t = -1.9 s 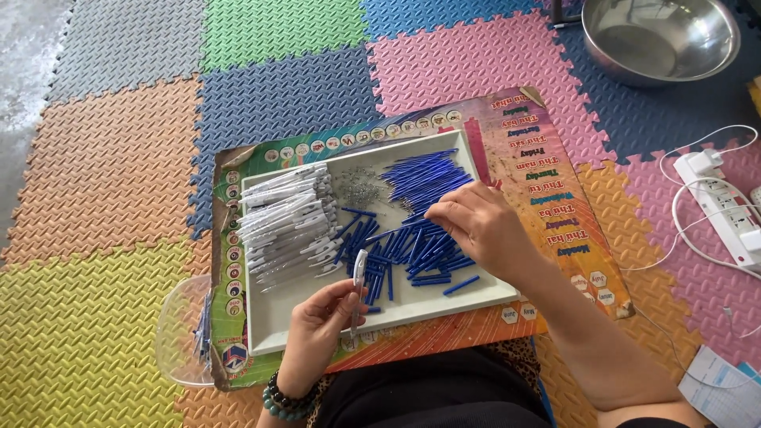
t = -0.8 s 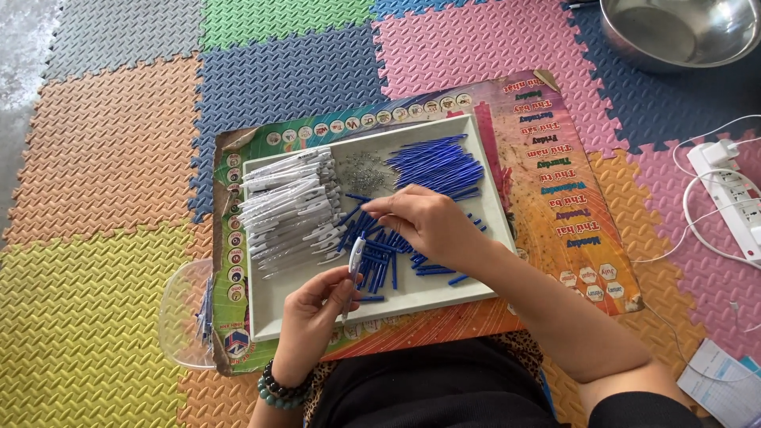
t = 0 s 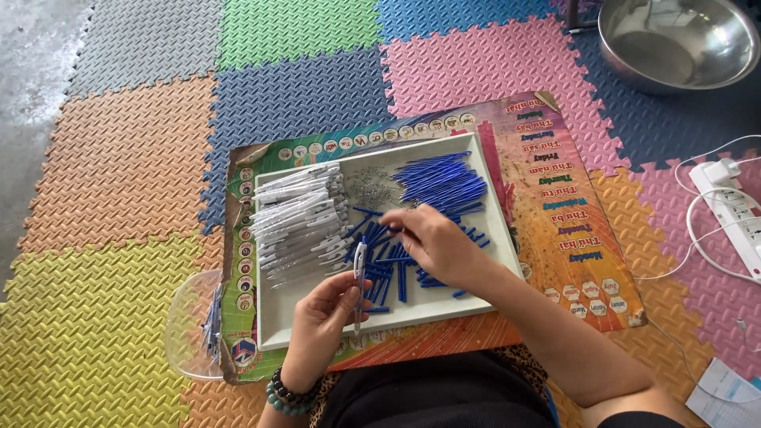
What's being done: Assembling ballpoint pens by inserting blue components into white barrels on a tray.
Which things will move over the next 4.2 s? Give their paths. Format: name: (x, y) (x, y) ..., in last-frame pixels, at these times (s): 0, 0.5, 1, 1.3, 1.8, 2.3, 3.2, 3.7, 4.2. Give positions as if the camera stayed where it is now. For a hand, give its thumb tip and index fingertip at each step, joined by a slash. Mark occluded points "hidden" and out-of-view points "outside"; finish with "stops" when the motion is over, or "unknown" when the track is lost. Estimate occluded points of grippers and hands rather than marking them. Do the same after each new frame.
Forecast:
white pen barrel: (359, 283) (363, 284) (377, 265) (388, 248) (367, 249) (367, 247) (372, 257) (381, 250) (382, 249)
blue ink refill: (359, 271) (364, 276) (377, 255) (395, 223) (430, 175) (436, 174) (431, 176) (420, 187) (425, 182)
short blue plastic tube: (394, 228) hidden hidden hidden (461, 169) (462, 172) (461, 174) (450, 180) (454, 183)
left hand: (357, 294)/(361, 275) (361, 297)/(366, 278) (371, 272)/(378, 256) (380, 253)/(386, 232) (364, 248)/(369, 226) (363, 247)/(370, 228) (372, 268)/(363, 226) (380, 278)/(378, 244) (379, 259)/(379, 236)
right hand: (402, 239)/(383, 222) (398, 248)/(368, 237) (388, 218)/(382, 215) (407, 180)/(403, 182) (465, 138)/(461, 141) (465, 142)/(459, 144) (462, 148)/(458, 145) (452, 157)/(447, 154) (456, 150)/(450, 150)

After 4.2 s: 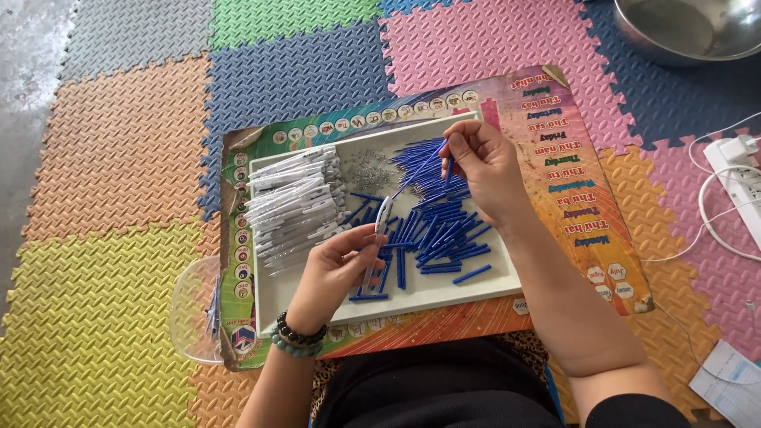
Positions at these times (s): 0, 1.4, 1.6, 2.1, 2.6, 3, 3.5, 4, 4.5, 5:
white pen barrel: (377, 238) (385, 246) (384, 245) (380, 245) (379, 247) (379, 249) (379, 248) (189, 287) hidden hidden
short blue plastic tube: (451, 170) (407, 198) (404, 199) (396, 206) hidden hidden hidden hidden hidden hidden
left hand: (374, 249)/(374, 225) (380, 261)/(382, 235) (379, 261)/(381, 235) (376, 260)/(376, 233) (374, 264)/(374, 242) (374, 266)/(375, 244) (375, 267)/(375, 245) (193, 306)/(188, 293) (256, 263)/(251, 250) (302, 249)/(301, 236)
right hand: (452, 135)/(446, 135) (414, 179)/(407, 171) (412, 187)/(408, 176) (403, 201)/(397, 198) (397, 209)/(398, 212) (397, 210)/(400, 214) (397, 208)/(393, 209) (419, 185)/(427, 181) (419, 189)/(420, 186) (413, 180)/(411, 172)

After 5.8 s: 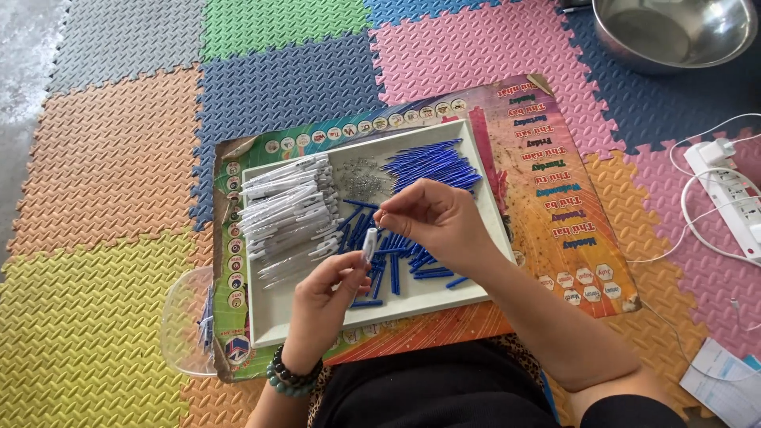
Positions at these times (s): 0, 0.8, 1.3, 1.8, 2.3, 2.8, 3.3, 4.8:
white pen barrel: (364, 259) (358, 269) (362, 265) (364, 265) (367, 266) (375, 271) (368, 270) (333, 254)
blue ink refill: hidden hidden (439, 198) (435, 183) (406, 220) (398, 229) (371, 258) hidden
left hand: (361, 278)/(365, 257) (355, 275)/(361, 252) (360, 281)/(363, 256) (363, 283)/(365, 259) (365, 286)/(367, 262) (371, 290)/(374, 269) (365, 290)/(366, 265) (333, 266)/(330, 246)
right hand: (387, 224)/(388, 211) (456, 193)/(449, 187) (463, 186)/(450, 173) (449, 173)/(445, 172) (437, 205)/(423, 200) (420, 209)/(401, 209) (379, 257)/(356, 222) (388, 241)/(389, 238)

